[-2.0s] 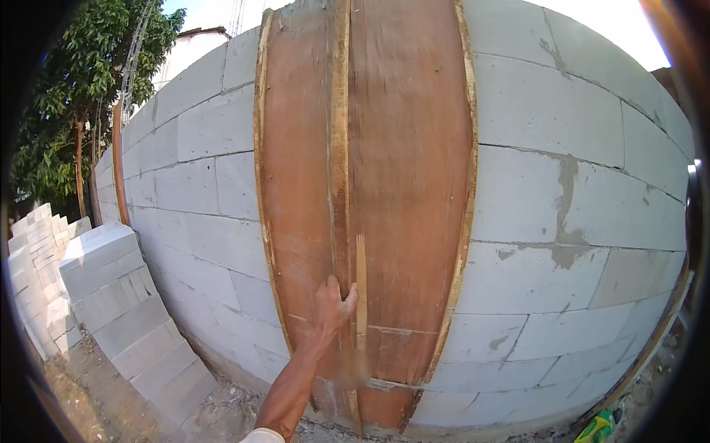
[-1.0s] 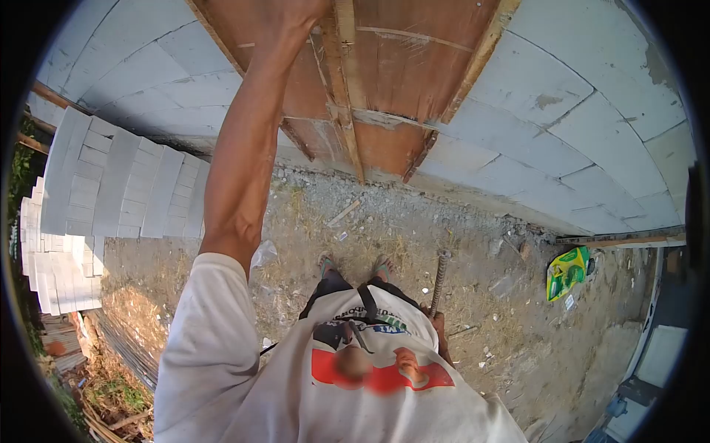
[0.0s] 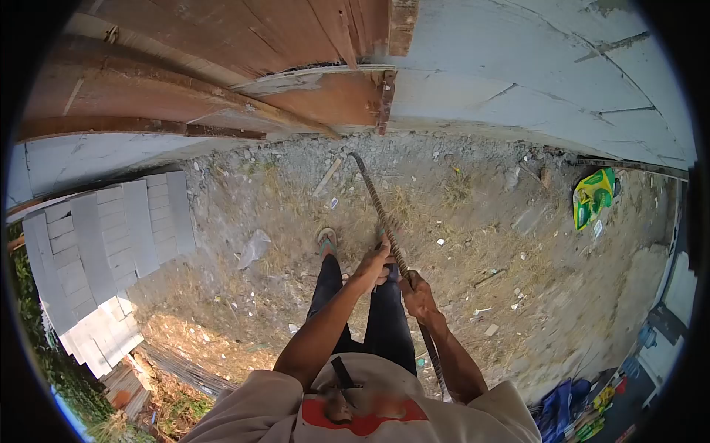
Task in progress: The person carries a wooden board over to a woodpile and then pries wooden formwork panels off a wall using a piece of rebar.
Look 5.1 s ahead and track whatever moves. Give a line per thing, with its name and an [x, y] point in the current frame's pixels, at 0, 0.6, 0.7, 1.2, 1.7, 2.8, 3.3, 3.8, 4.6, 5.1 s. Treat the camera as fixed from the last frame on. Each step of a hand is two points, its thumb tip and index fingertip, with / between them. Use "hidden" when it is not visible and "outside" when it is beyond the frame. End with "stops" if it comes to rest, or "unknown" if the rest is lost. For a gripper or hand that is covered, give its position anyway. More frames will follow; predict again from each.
hooked rebar pry bar: [397, 255] [358, 220] [352, 220] [395, 197] [386, 199] [362, 203] [390, 193] [438, 153] [400, 266] [474, 263]
small plywood formwork panel: [327, 97] [327, 97] [327, 97] [327, 97] [327, 97] [327, 97] [327, 97] [327, 97] [327, 97] [355, 109]
long wooden batten: [122, 66] [122, 66] [122, 66] [122, 66] [122, 66] [233, 102] [241, 106] [201, 108] hidden hidden
left hand: [386, 243]/[393, 253] [358, 212]/[363, 217] [352, 212]/[357, 217] [395, 191]/[399, 197] [387, 191]/[390, 198] [356, 186]/[366, 195] [374, 172]/[385, 178] [394, 140]/[408, 143] [321, 213]/[309, 199] [327, 111]/[310, 71]
right hand: [400, 278]/[403, 279] [359, 245]/[358, 259] [351, 244]/[352, 259] [404, 217]/[412, 231] [403, 227]/[404, 230] [376, 252]/[381, 258] [411, 228]/[420, 236] [455, 170]/[471, 175] [392, 306]/[400, 306] [450, 356]/[452, 366]

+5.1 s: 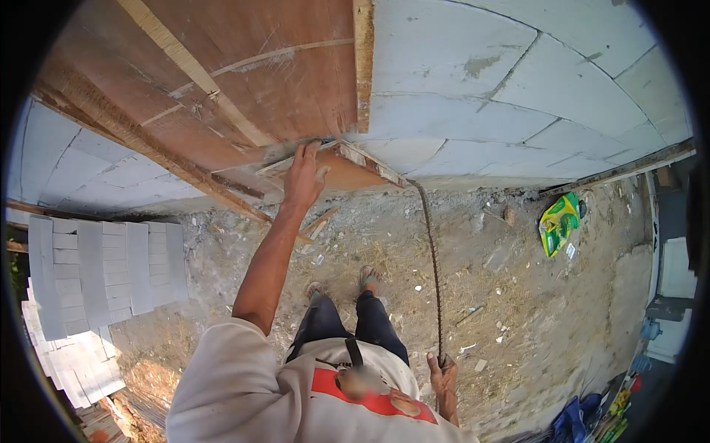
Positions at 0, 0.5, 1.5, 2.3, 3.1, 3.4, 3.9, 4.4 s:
hooked rebar pry bar: [436, 277] [440, 225] [477, 271] [502, 330] [491, 313] [496, 298] [450, 242] [420, 233]
small plywood formwork panel: [338, 169] [346, 170] [374, 252] [442, 221] [438, 212] [448, 203] stops
left hand: [322, 168]/[313, 142] [321, 170]/[322, 154] [400, 240]/[401, 231] [463, 229]/[472, 222] [474, 194]/[474, 185] [465, 231]/[455, 232] [418, 211]/[426, 215] [397, 196]/[405, 185]
right hand: [429, 355]/[434, 367] [476, 308]/[486, 323] [487, 335]/[486, 355] [501, 363]/[496, 378] [496, 353]/[496, 367] [507, 343]/[510, 355] [497, 312]/[499, 324] [463, 337]/[471, 345]

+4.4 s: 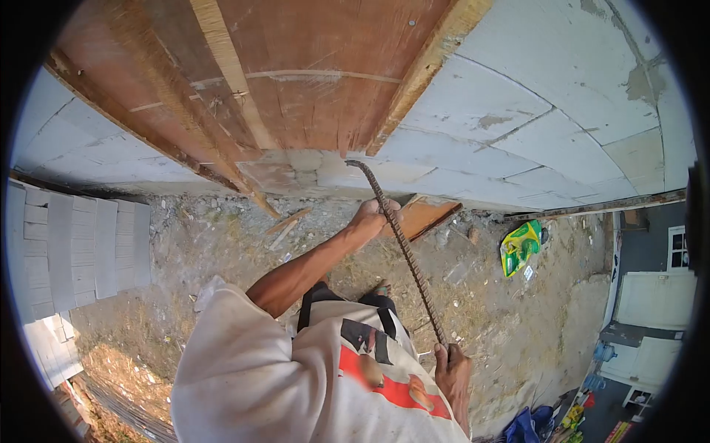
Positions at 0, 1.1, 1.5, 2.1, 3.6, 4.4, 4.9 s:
hooked rebar pry bar: [408, 255] [478, 206] [493, 150] [414, 280] [414, 237] [431, 212] [402, 230]
left hand: [390, 217]/[396, 207] [377, 189]/[383, 185] [343, 161]/[352, 166] [333, 214]/[337, 219] [370, 236]/[375, 248] [345, 213]/[348, 218] [334, 186]/[334, 191]
right hand: [439, 347]/[444, 354] [537, 248]/[552, 238] [549, 158]/[564, 152] [468, 338]/[478, 339] [429, 259]/[438, 259] [462, 230]/[469, 226] [448, 278]/[455, 279]

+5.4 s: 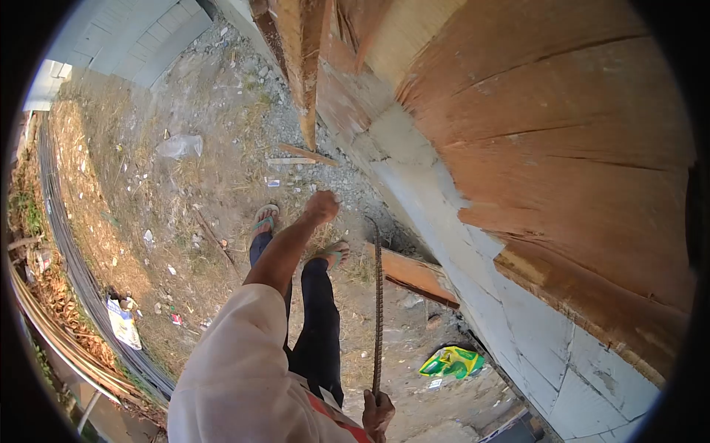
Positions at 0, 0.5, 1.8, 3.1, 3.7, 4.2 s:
hooked rebar pry bar: [379, 316] [324, 271] [328, 207] [325, 283] [325, 296] [315, 282]
long wooden batten: [305, 33] [305, 33] [425, 114] [498, 101] [221, 17] [221, 17]
left hand: [334, 209]/[329, 209] [250, 232]/[249, 241] [327, 240]/[329, 259] [335, 269]/[330, 272] [335, 154]/[334, 144] [302, 162]/[298, 163]
right hand: [367, 392]/[370, 399] [309, 318]/[315, 322] [318, 273]/[325, 281] [313, 363]/[319, 356] [304, 357]/[311, 351] [295, 337]/[304, 332]

